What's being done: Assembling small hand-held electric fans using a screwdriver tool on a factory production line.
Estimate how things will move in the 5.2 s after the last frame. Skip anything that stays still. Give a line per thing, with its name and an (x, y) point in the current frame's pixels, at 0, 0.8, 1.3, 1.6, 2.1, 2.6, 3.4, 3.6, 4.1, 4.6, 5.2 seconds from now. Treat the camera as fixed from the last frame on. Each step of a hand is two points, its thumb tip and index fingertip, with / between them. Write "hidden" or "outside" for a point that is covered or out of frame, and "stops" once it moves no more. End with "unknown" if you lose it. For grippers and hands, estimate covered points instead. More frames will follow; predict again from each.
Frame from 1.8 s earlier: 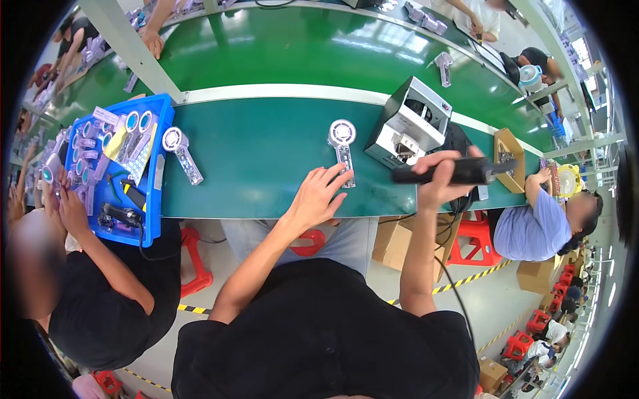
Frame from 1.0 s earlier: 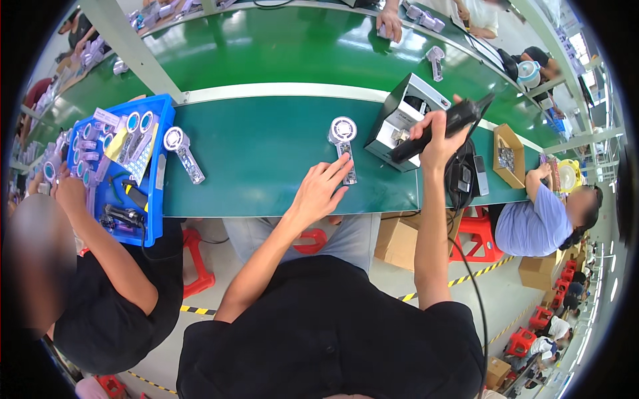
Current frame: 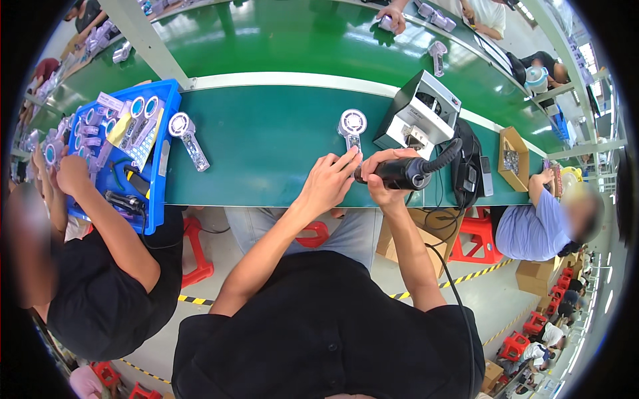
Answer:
black electric screwdriver: (397, 174) (429, 184) (433, 180) (458, 162) (453, 114) (421, 118) (403, 123) (403, 126) (464, 117) (441, 121) (402, 113)
lilac hand-held fan: (353, 138) (359, 89) (231, 30) stops
lilac hand-held fan: (188, 139) (188, 139) (188, 139) (204, 135) (352, 142) stops
left hand: (349, 180)/(359, 157) (345, 133)/(353, 112) (233, 118)/(203, 104) (217, 156)/(205, 140) (350, 174)/(353, 153) (351, 177)/(353, 154) stops
right hand: (363, 176)/(397, 149) (409, 187)/(454, 163) (415, 164)/(442, 161) (445, 141)/(474, 136) (441, 93)/(466, 82) (404, 101)/(432, 87) (373, 112)/(392, 103) (372, 115)/(394, 105) (455, 95)/(478, 90) (430, 96)/(451, 88) (379, 96)/(406, 80)

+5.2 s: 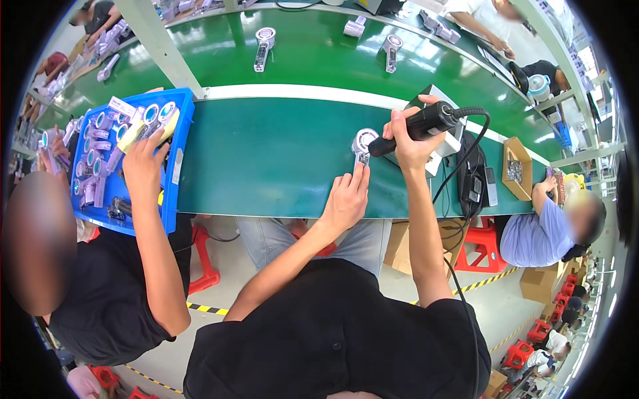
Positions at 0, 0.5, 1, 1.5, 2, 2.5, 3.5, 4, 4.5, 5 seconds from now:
black electric screwdriver: (412, 128) (403, 129) (396, 136) (470, 132) (443, 153) (424, 159) (472, 136) (450, 143) (420, 159) (405, 172)
right hand: (391, 112)/(417, 96) (376, 118)/(401, 103) (365, 124)/(390, 114) (461, 110)/(483, 104) (433, 134)/(454, 122) (406, 146)/(428, 132) (462, 114)/(485, 106) (443, 120)/(461, 108) (400, 146)/(426, 127) (375, 163)/(400, 148)

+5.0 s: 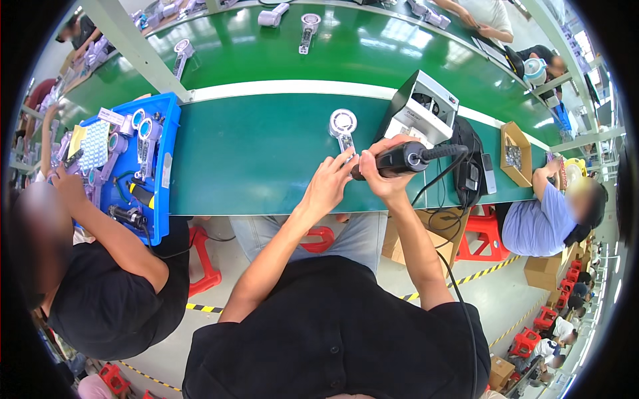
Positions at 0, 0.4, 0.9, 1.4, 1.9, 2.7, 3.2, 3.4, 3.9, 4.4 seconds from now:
black electric screwdriver: (392, 162) (389, 160) (412, 146) (411, 150) (409, 151) (407, 154) (410, 152) (411, 153) (409, 154) (404, 157)
right hand: (360, 154)/(385, 137) (357, 152)/(381, 138) (392, 132)/(415, 121) (391, 136)/(415, 127) (387, 138)/(412, 129) (383, 142)/(406, 132) (389, 140)/(414, 129) (390, 140)/(417, 130) (387, 142)/(414, 133) (379, 148)/(405, 136)

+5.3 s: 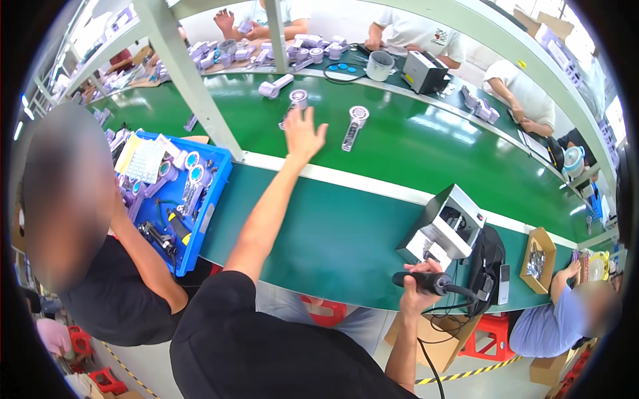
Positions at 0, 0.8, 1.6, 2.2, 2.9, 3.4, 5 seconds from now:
black electric screwdriver: (422, 282) (459, 280) (451, 292) (446, 290) (442, 293) (436, 293) (444, 278)
lilac hand-held fan: (296, 107) (336, 217) (347, 250) (348, 255) (358, 263) (361, 262) hidden
left hand: (322, 127)/(310, 107) (330, 231)/(334, 210) (357, 276)/(365, 256) stops
right hand: (404, 275)/(433, 261) (447, 261)/(474, 257) (451, 278)/(472, 274) (441, 274)/(464, 271) (431, 277)/(455, 276) (419, 277)/(447, 275) (430, 263)/(453, 261)

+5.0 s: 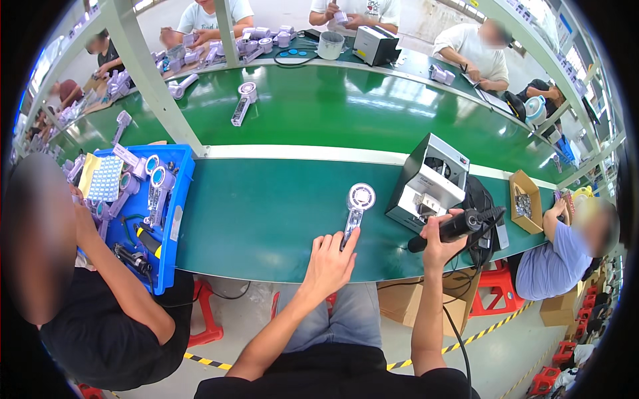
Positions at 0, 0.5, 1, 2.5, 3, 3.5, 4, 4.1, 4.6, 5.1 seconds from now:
black electric screwdriver: (446, 229) (447, 230) (447, 233) (489, 209) (477, 185) (475, 186) (473, 182) (472, 178) (428, 176) (413, 178)
right hand: (429, 217)/(450, 209) (429, 217)/(451, 210) (432, 219)/(452, 212) (486, 188)/(504, 182) (467, 164)/(485, 156) (465, 164)/(481, 154) (464, 160)/(479, 151) (463, 155)/(477, 147) (421, 155)/(437, 142) (392, 162)/(413, 148)

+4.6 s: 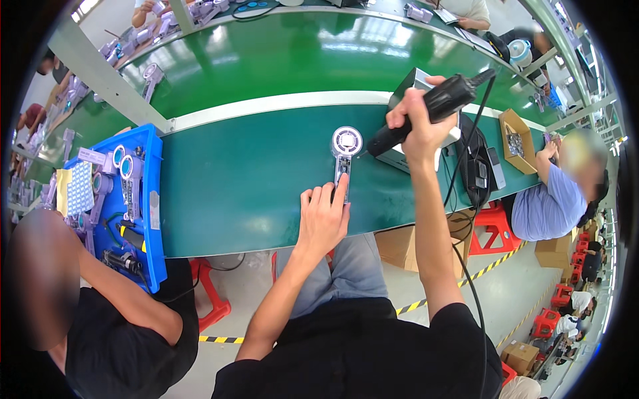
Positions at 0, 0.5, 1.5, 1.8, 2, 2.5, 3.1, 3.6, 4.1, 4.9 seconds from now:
black electric screwdriver: (422, 114) (405, 117) (399, 122) (439, 128) (489, 122) (473, 122) (470, 122) (481, 121) (470, 121) (473, 120)
right hand: (412, 90)/(429, 77) (379, 101)/(402, 84) (361, 115)/(382, 103) (404, 115)/(433, 94) (468, 97)/(496, 86) (459, 97)/(481, 86) (457, 97)/(478, 84) (472, 94)/(491, 85) (459, 97)/(477, 86) (465, 92)/(482, 83)

